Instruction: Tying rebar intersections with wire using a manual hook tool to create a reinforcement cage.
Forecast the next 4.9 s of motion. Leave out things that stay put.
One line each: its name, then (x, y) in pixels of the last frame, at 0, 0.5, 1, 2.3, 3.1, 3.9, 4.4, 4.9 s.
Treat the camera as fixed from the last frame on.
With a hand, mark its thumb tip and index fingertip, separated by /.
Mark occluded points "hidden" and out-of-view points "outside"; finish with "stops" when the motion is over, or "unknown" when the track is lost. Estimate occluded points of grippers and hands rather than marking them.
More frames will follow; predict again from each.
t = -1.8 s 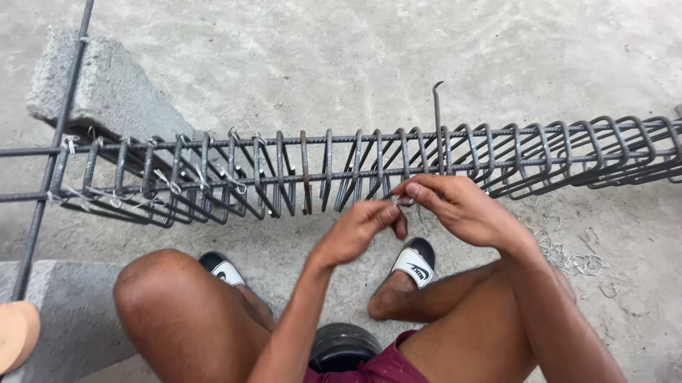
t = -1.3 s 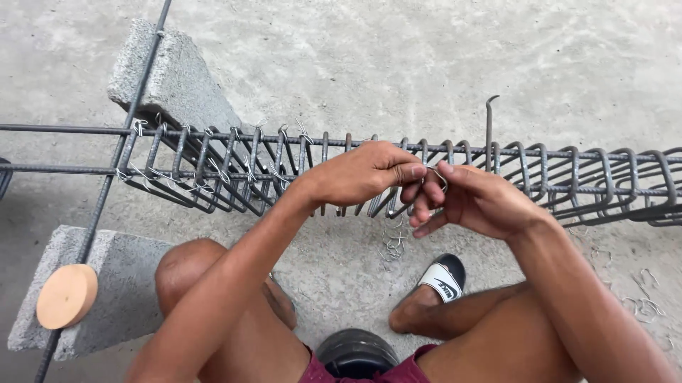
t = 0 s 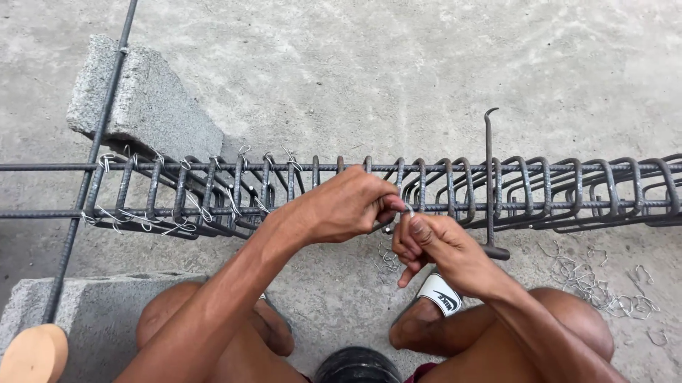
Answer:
short looped tie wire: (409, 210) (384, 259) (384, 267) (415, 230) (384, 233) (366, 270) (363, 300) (369, 271)
left hand: (396, 214)/(388, 225) (374, 257)/(360, 283) (353, 273)/(358, 282) (382, 237)/(401, 219) (355, 227)/(374, 239) (362, 271)/(335, 288) (357, 302)/(342, 314) (352, 266)/(347, 285)
right hand: (415, 221)/(417, 255) (395, 260)/(379, 297) (396, 278)/(434, 304) (432, 237)/(433, 245) (382, 241)/(408, 252) (373, 271)/(404, 287) (372, 304)/(403, 325) (375, 278)/(395, 292)

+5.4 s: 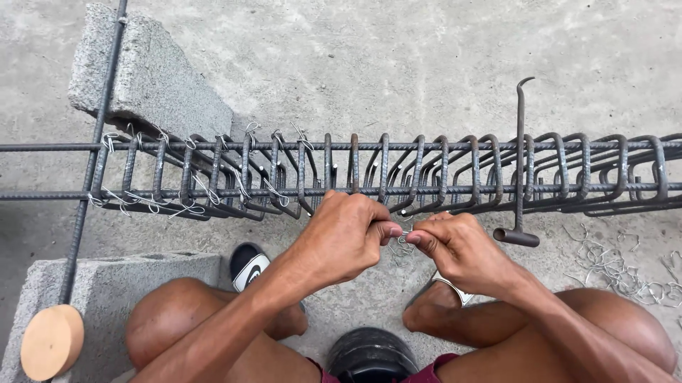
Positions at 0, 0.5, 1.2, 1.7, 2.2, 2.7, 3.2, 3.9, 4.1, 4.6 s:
short looped tie wire: (406, 232) (404, 217) (410, 177) (236, 93) (365, 129) (363, 198) (338, 209) (328, 200) stops
left hand: (390, 229)/(383, 249) (376, 215)/(378, 234) (402, 201)/(370, 206) (203, 42)/(246, 68) (367, 138)/(389, 158) (310, 117)/(310, 129) (308, 164)/(303, 167) (300, 168)/(308, 162) (298, 162)/(308, 158) (303, 159)/(312, 158)
right hand: (412, 234)/(430, 259) (427, 231)/(414, 205) (432, 176)/(437, 176) (450, 156)/(446, 128) (376, 178)/(371, 190) (379, 222)/(385, 242) (347, 226)/(344, 239) (336, 208)/(331, 227) (333, 211)/(328, 228) (328, 215)/(324, 235)

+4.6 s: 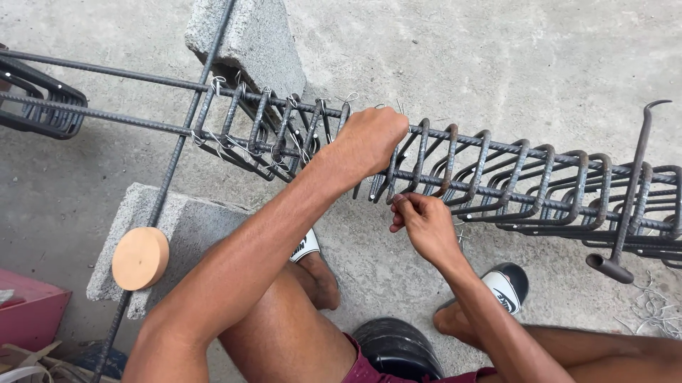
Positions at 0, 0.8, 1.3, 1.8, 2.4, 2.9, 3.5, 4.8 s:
short looped tie wire: (392, 185) (400, 190) (400, 188) (399, 186) hidden hidden hidden (404, 164)
left hand: (379, 139)/(389, 140) (394, 161)/(402, 167) (393, 168)/(404, 157) (375, 168)/(381, 147) (401, 179)/(371, 159) (406, 162)/(381, 167) (407, 177)/(381, 160) (417, 185)/(392, 160)
right hand: (397, 200)/(388, 218) (401, 195)/(395, 215) (402, 195)/(393, 220) (404, 193)/(396, 216) (518, 191)/(517, 214) (608, 227)/(655, 222) (656, 243)/(662, 215) (547, 251)/(577, 278)

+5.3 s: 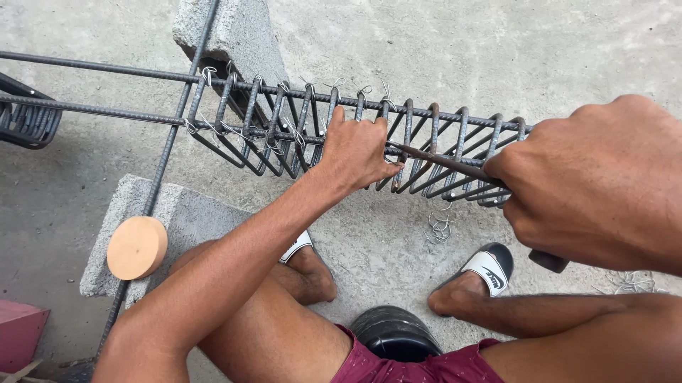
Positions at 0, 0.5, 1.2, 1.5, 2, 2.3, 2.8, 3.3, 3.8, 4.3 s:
T-handled metal hook tool: hidden hidden (478, 177) (480, 196) (499, 215) (501, 214) (495, 215) (491, 214) (467, 231) (448, 239)
left hand: (401, 167)/(377, 142) (401, 166)/(379, 141) (400, 160)/(377, 141) (400, 160)/(374, 146) (393, 152)/(371, 151) (386, 146)/(369, 151) (380, 145)/(371, 148) (373, 147)/(369, 150) (377, 140)/(369, 148) (381, 138)/(369, 141)
right hand: (530, 193)/(560, 217) (518, 196)/(562, 215) (462, 266)/(547, 220) (510, 246)/(516, 206) (495, 300)/(495, 220) (507, 295)/(494, 223) (520, 294)/(486, 231) (523, 288)/(488, 235) (490, 316)/(453, 256) (491, 314)/(429, 266)

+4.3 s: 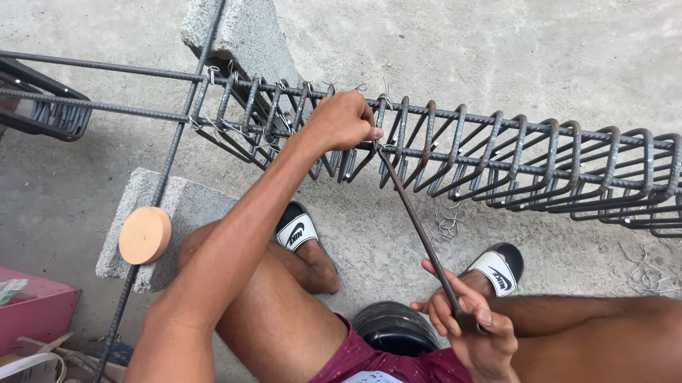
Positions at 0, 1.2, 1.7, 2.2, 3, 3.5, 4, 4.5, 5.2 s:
T-handled metal hook tool: (420, 230) (423, 232) (427, 233) (447, 232) (463, 242) (492, 172) (428, 143) (434, 139) (472, 145)
left hand: (382, 133)/(371, 137) (374, 138)/(365, 137) (385, 125)/(366, 130) (372, 137)/(369, 134) (385, 148)/(385, 142) (346, 76)/(343, 76) (327, 87)/(329, 76) (325, 78)/(335, 81) (360, 75)/(356, 79)
right hand: (483, 311)/(426, 262) (484, 308)/(439, 258) (479, 328)/(455, 266) (533, 322)/(479, 264) (548, 327)/(503, 274) (537, 246)/(504, 201) (452, 187)/(431, 161) (460, 183)/(437, 158) (501, 195)/(472, 166)

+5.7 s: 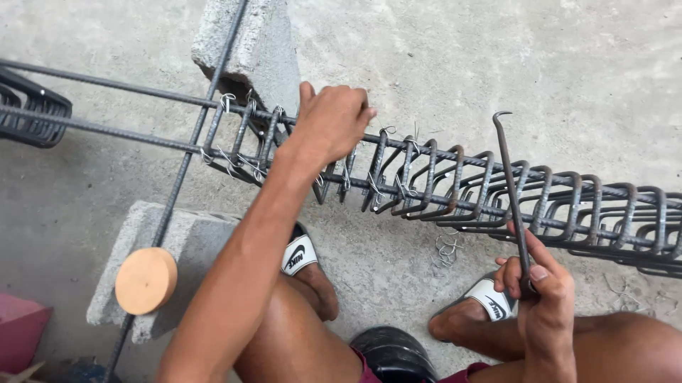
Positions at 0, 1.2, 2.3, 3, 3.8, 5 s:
T-handled metal hook tool: (514, 202) (582, 238) (575, 241) (579, 307) (470, 318) (570, 297)
small tangle of tie wires: (448, 251) (448, 251) (450, 251) (454, 256) (430, 246) (427, 260)
left hand: (374, 116)/(361, 130) (431, 272)/(429, 271) (437, 262)/(442, 261) (449, 268)/(440, 274) (437, 262)/(440, 260) (420, 236)/(423, 251)
right hand: (536, 270)/(510, 226) (598, 320)/(586, 273) (596, 308)/(573, 265) outside/(607, 335) (541, 340)/(474, 331) outside/(578, 317)

